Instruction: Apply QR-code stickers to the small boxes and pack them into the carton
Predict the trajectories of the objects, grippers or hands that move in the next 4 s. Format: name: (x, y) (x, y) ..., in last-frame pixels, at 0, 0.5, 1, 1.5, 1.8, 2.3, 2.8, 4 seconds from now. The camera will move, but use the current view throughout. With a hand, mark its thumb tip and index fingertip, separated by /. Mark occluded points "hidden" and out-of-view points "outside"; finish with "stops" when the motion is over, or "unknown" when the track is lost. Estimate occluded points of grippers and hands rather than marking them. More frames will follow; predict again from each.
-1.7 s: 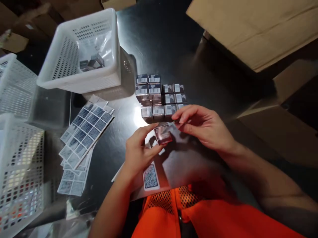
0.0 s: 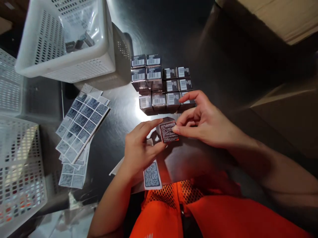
small dark box with barcode: (167, 130) (167, 130) (163, 127) (143, 115) (141, 114) (136, 113) (162, 132) (164, 132)
nearly empty sticker backing sheet: (148, 175) (149, 175) (150, 175) (142, 163) (143, 161) (143, 161) (149, 175) (150, 172)
black text sticker: (169, 132) (170, 132) (164, 127) (144, 114) (141, 114) (135, 112) hidden hidden
QR-code sticker: (152, 175) (152, 176) (153, 175) (152, 150) (151, 148) (156, 179) (170, 137) (169, 134)
left hand: (165, 139)/(162, 121) (166, 139)/(162, 121) (166, 135)/(155, 119) (147, 124)/(132, 111) (147, 122)/(129, 112) (145, 119)/(126, 109) (164, 140)/(155, 121) (161, 141)/(158, 122)
right hand: (171, 132)/(181, 105) (172, 132)/(180, 105) (172, 121)/(188, 98) (151, 154)/(151, 139) (155, 150)/(151, 144) (165, 173)/(159, 175) (174, 130)/(181, 109) (169, 128)/(184, 108)

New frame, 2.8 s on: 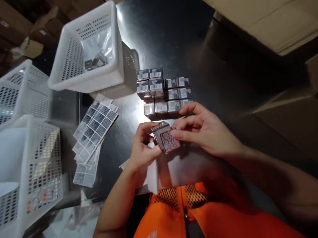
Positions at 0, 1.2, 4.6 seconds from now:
left hand: (165, 143)/(156, 126) (163, 145)/(160, 127) outside
right hand: (171, 134)/(179, 116) (168, 132)/(182, 115) (108, 136)/(99, 131)

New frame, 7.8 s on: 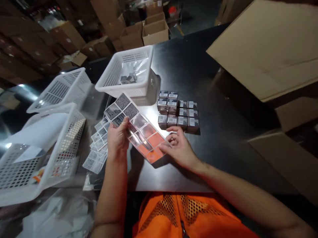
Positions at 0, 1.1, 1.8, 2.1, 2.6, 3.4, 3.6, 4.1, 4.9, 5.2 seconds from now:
small dark box with barcode: (172, 106) (172, 106) (172, 106) (172, 106) (172, 106) (171, 130) (174, 135) (179, 139) stops
sheet of QR-code stickers: (137, 128) (137, 150) (136, 148) (141, 150) (131, 150) (142, 158) (147, 157) (154, 161) stops
black text sticker: hidden hidden hidden (163, 143) (178, 95) (186, 123) (187, 130) (181, 138) stops
QR-code sticker: hidden hidden hidden (165, 153) (160, 156) (162, 174) (165, 174) (168, 178) (168, 175) (169, 175)
right hand: (159, 143)/(169, 129) (162, 141)/(164, 138) (163, 146)/(164, 130) (163, 139)/(163, 128) (175, 119)/(173, 104) (181, 141)/(187, 130) (195, 130)/(197, 126) (184, 136)/(192, 118) (184, 136)/(192, 120) (183, 136)/(193, 120)

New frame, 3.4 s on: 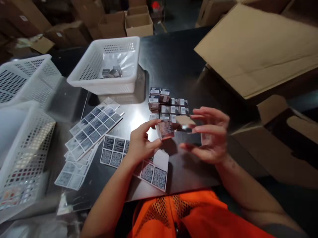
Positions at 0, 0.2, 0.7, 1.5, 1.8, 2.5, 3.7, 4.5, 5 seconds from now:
small dark box with barcode: (165, 129) (168, 134) (174, 138) (173, 138) (174, 138) (173, 138) (145, 120) (172, 140) (172, 140)
sheet of QR-code stickers: (136, 163) (141, 162) (150, 166) (150, 165) (151, 165) (152, 167) (141, 157) (155, 167) (156, 168)
black text sticker: (185, 122) (187, 129) (178, 138) (177, 138) (177, 137) (175, 137) (146, 119) hidden hidden
QR-code sticker: (160, 178) (164, 178) (167, 183) (167, 180) (168, 179) (168, 183) hidden (178, 141) (179, 141)
left hand: (161, 137)/(160, 122) (165, 138)/(163, 124) (169, 143)/(169, 129) (171, 142)/(168, 129) (171, 143)/(168, 130) (169, 142)/(167, 129) (149, 129)/(139, 118) (171, 147)/(168, 132) (171, 148)/(169, 131)
right hand: (179, 142)/(189, 130) (194, 129)/(197, 125) (182, 136)/(187, 115) (181, 135)/(187, 117) (180, 135)/(188, 118) (180, 132)/(190, 118) unknown

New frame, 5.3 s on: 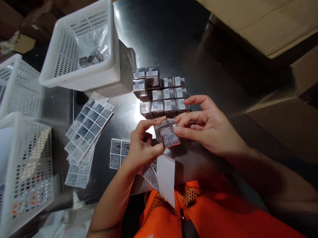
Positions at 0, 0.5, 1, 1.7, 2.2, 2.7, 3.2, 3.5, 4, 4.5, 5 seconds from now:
small dark box with barcode: (167, 133) (172, 145) outside outside hidden hidden hidden hidden hidden hidden hidden
small dark box with barcode: (140, 88) (140, 88) (140, 88) (140, 88) (140, 88) (140, 88) (140, 88) (140, 88) (146, 108) (162, 125) (166, 128)
sheet of QR-code stickers: (148, 169) (150, 172) (152, 176) hidden hidden (131, 158) (137, 155) (134, 152) (137, 157) (145, 168) (151, 169)
QR-code sticker: (170, 136) (173, 150) outside hidden hidden hidden hidden hidden hidden hidden hidden
black text sticker: hidden hidden hidden hidden hidden hidden (149, 142) (151, 106) (145, 107) (173, 119) (167, 130)
QR-code sticker: hidden hidden hidden hidden hidden hidden (157, 156) (150, 151) (152, 162) (159, 176) (162, 177)
right hand: (173, 129)/(184, 106) (176, 150)/(172, 114) outside outside outside (147, 139)/(146, 129) (153, 138)/(149, 138) (151, 122)/(141, 114) (150, 110)/(136, 102) (185, 117)/(191, 111) (171, 128)/(178, 101)

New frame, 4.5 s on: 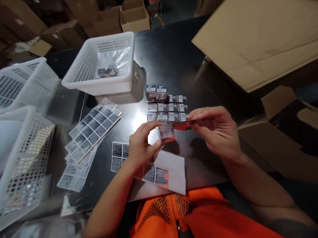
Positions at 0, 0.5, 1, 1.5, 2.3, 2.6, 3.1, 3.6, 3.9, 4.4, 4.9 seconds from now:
small dark box with barcode: (166, 132) (170, 136) (170, 136) (162, 130) (146, 120) (141, 122) (166, 134) (169, 137) stops
sheet of QR-code stickers: (150, 169) (155, 170) (155, 168) (152, 165) (138, 161) (145, 159) (157, 170) (158, 172) (158, 172) (158, 172) (160, 174)
black text sticker: (182, 125) (173, 136) (172, 136) (163, 129) (146, 119) (139, 122) hidden hidden hidden hidden hidden
QR-code sticker: (162, 177) (165, 178) (166, 176) (165, 171) (153, 157) (167, 177) (176, 138) (174, 137) stops
left hand: (160, 138)/(160, 124) (163, 140)/(164, 127) (165, 140)/(165, 127) (159, 136)/(157, 123) (145, 128)/(138, 116) (143, 130)/(133, 118) (167, 143)/(160, 125) (170, 144)/(163, 127) stops
right hand: (191, 125)/(196, 120) (177, 133)/(183, 113) (177, 134)/(184, 115) (176, 132)/(188, 114) (162, 151)/(158, 149) (176, 174)/(174, 174) (180, 132)/(190, 116) (177, 134)/(189, 117) stops

